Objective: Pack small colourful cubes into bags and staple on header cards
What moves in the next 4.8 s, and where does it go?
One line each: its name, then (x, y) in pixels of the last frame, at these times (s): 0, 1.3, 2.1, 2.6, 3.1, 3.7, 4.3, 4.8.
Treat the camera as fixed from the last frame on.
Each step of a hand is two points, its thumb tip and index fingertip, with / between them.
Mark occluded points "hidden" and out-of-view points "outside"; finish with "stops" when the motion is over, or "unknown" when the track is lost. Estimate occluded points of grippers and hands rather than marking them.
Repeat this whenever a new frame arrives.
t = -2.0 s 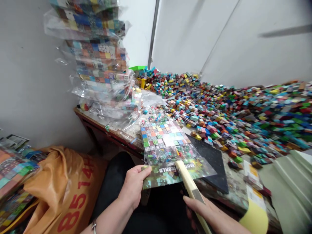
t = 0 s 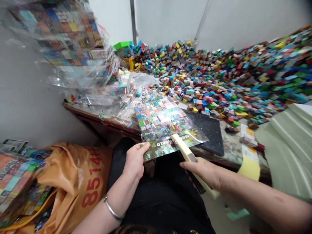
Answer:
cream stapler: (189, 158) (189, 161) (187, 159) (179, 172) (169, 169) (155, 167) (150, 167) (153, 166)
left hand: (151, 143)/(149, 144) (150, 142)/(150, 144) (151, 142)/(149, 143) (151, 142)/(151, 144) (150, 143)/(150, 145) (146, 142)/(150, 146) (145, 144)/(146, 147) (144, 144)/(146, 146)
right hand: (181, 162)/(188, 172) (177, 167)/(183, 177) (180, 170)/(182, 173) (181, 186)/(183, 185) (168, 181)/(170, 184) (157, 177)/(160, 184) stops

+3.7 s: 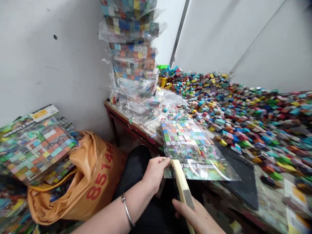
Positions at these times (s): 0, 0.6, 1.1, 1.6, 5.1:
cream stapler: (183, 187) (182, 186) (181, 186) (180, 190) (267, 177)
right hand: (176, 200)/(176, 209) (173, 199)/(178, 210) (173, 198)/(177, 209) (177, 204)/(176, 203) (201, 191)/(188, 182)

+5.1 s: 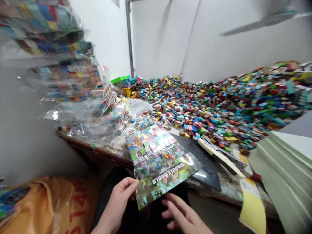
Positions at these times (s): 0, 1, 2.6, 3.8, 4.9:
bag of cubes with header card: (157, 162) (159, 167) (143, 227) (167, 186) (170, 184)
yellow label backing strip: (251, 196) (251, 196) (251, 196) (251, 196) (257, 220)
left hand: (138, 180)/(139, 189) (132, 168)/(134, 165) outside (186, 157)/(182, 152) (263, 209)/(260, 209)
right hand: (169, 205)/(161, 196) (184, 184)/(171, 181) (162, 212)/(164, 222) (266, 221)/(266, 214) (264, 215)/(252, 200)

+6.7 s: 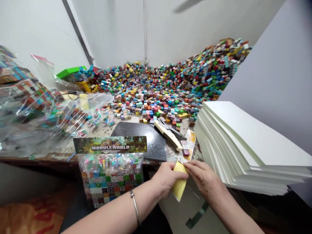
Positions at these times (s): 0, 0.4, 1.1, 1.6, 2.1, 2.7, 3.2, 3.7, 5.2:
yellow label backing strip: (181, 173) (179, 172) (180, 173) (180, 170) (182, 167) (184, 169) (187, 162) (187, 154) (189, 156)
white and orange label sticker: (183, 159) (182, 159) (185, 163) (186, 152) (196, 131) (184, 201) (183, 175) (187, 179) (184, 181)
left hand: (190, 177)/(188, 172) (186, 177)/(186, 171) (188, 176)/(186, 173) (183, 178)/(183, 173) (183, 181)/(182, 177) (190, 183)/(187, 184) unknown
right hand: (190, 168)/(182, 165) (192, 167)/(184, 164) (192, 171)/(185, 167) (197, 152)/(192, 153) (209, 124)/(205, 128) (198, 173)/(189, 166) (191, 161)/(186, 155) (194, 162)/(188, 153) (190, 156)/(184, 148)

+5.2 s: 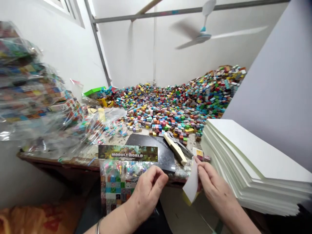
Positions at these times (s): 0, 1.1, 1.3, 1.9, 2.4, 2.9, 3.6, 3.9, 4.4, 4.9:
bag of cubes with header card: (124, 179) (124, 179) (124, 179) (124, 179) (131, 181) (131, 181) stops
white and orange label sticker: (192, 182) (123, 189) (119, 188) (147, 177) (146, 162) (141, 152) (140, 152) stops
left hand: (166, 174)/(167, 182) (105, 181)/(108, 185) (105, 182)/(107, 186) (109, 167)/(115, 165) (130, 147)/(132, 148) (130, 147)/(133, 148) (129, 147)/(132, 149) stops
right hand: (197, 165)/(192, 159) (146, 185)/(146, 173) (134, 189)/(136, 179) (154, 179)/(154, 171) (148, 159)/(153, 156) (145, 150)/(150, 154) (142, 150)/(148, 153) stops

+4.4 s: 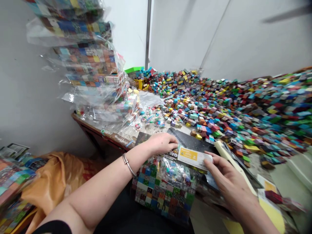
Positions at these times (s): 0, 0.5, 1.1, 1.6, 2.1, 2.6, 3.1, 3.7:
bag of cubes with header card: (165, 179) (165, 178) (165, 178) (165, 177) (166, 179) (168, 180) (172, 181) (173, 184)
white and orange label sticker: (195, 158) (194, 158) (195, 158) (194, 158) (193, 159) (194, 159) (198, 161) (201, 163)
left hand: (178, 146)/(178, 148) (177, 146)/(178, 149) (178, 146)/(178, 149) (183, 152)/(177, 148) (183, 152)/(176, 151) (184, 152)/(178, 152) (185, 154)/(178, 153) (189, 154)/(181, 154)
right hand: (204, 158)/(206, 164) (204, 159)/(205, 162) (205, 159)/(206, 163) (203, 159)/(204, 163) (203, 162)/(208, 168) (206, 160)/(204, 160) (221, 157)/(205, 163) (217, 162)/(205, 162)

